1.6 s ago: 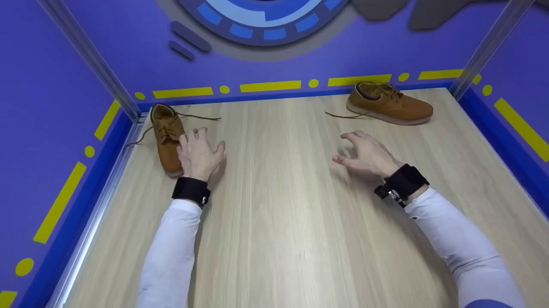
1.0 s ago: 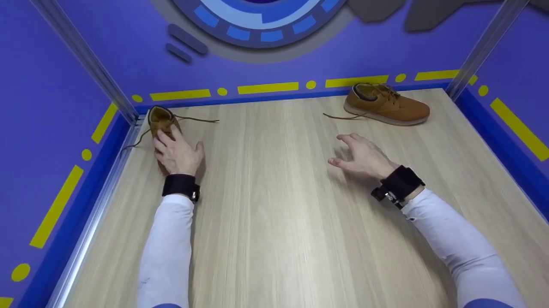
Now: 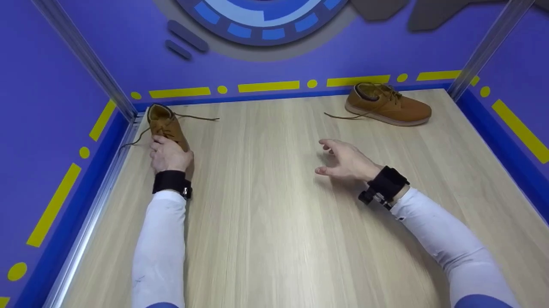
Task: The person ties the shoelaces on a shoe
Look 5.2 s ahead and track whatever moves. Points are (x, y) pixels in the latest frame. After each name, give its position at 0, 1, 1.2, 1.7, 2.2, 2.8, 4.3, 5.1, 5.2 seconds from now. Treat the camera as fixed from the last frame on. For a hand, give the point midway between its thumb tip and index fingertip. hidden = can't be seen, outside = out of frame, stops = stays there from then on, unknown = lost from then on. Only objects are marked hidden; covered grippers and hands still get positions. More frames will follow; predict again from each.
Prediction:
brown lace-up shoe: (168, 133) (183, 135) (185, 135) (200, 136) (216, 138) (237, 142) (265, 157) (272, 156) (274, 156)
left hand: (176, 147) (188, 152) (191, 153) (206, 156) (223, 161) (240, 166) (261, 177) (261, 165) (260, 162)
right hand: (321, 159) (300, 168) (298, 168) (294, 166) (293, 166) (292, 165) (277, 140) (290, 137) (293, 137)

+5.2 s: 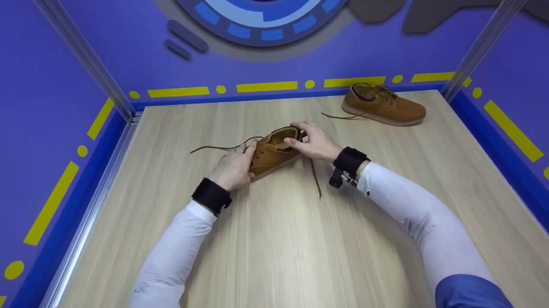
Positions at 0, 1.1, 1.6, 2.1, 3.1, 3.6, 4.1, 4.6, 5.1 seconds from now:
brown lace-up shoe: (273, 154) (272, 162) stops
left hand: (258, 161) (265, 145) (270, 149) (253, 164) (262, 142) (266, 125) (271, 118) (281, 124) (277, 119)
right hand: (291, 135) (282, 168) (283, 170) (291, 153) (286, 145) (290, 124) (286, 112) (273, 111) (275, 113)

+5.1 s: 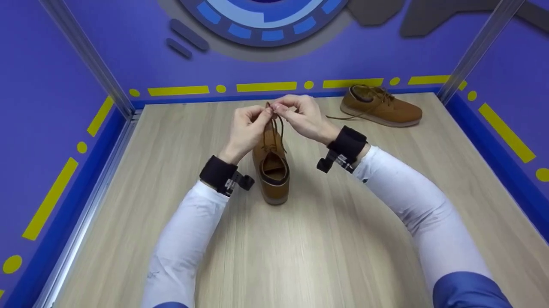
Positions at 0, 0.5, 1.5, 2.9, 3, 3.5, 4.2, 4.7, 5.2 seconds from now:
left hand: (277, 118) (271, 115) (273, 119) (252, 100) (247, 98) (233, 106) (217, 117) (203, 137) (223, 136)
right hand: (275, 112) (283, 137) (275, 135) (300, 89) (301, 88) (313, 96) (334, 104) (344, 120) (334, 119)

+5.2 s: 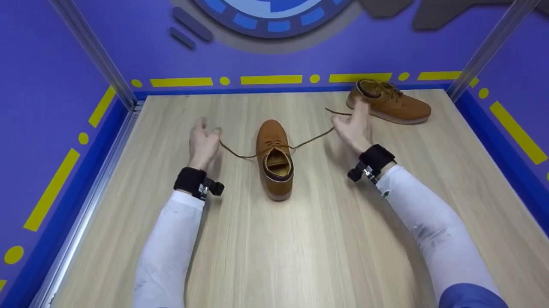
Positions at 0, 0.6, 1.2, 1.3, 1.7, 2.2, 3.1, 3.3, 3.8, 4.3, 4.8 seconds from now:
left hand: (226, 130) (264, 157) (272, 155) (273, 154) (277, 148) (277, 141) (277, 138) (277, 139) (278, 139) (280, 139) (282, 140)
right hand: (340, 114) (293, 153) (293, 154) (293, 154) (293, 154) (294, 156) (307, 147) (310, 139) (310, 119) (290, 98) (253, 90)

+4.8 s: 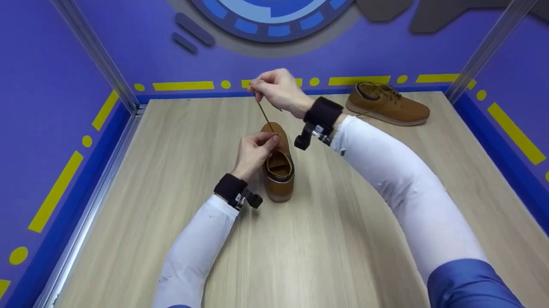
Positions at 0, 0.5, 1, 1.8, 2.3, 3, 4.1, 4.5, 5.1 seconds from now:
brown lace-up shoe: (278, 162) (279, 167) (279, 162) (279, 161) (279, 162) (279, 162) (283, 170) (270, 147) (280, 162)
left hand: (283, 141) (277, 148) (279, 142) (279, 140) (272, 143) (273, 144) (288, 159) (321, 175) (282, 139)
right hand: (254, 92) (214, 130) (252, 131) (276, 139) (278, 139) (278, 144) stops

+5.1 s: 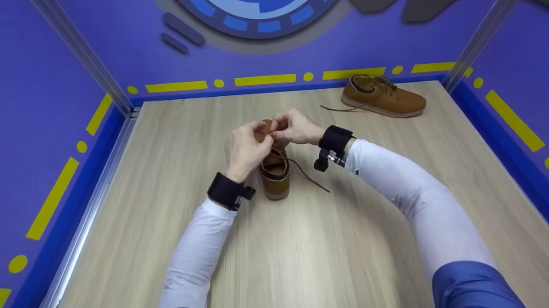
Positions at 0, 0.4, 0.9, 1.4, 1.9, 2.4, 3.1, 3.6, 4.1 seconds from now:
right hand: (276, 141) (275, 140) (274, 154) (275, 149) (271, 141) (273, 144) (275, 137) stops

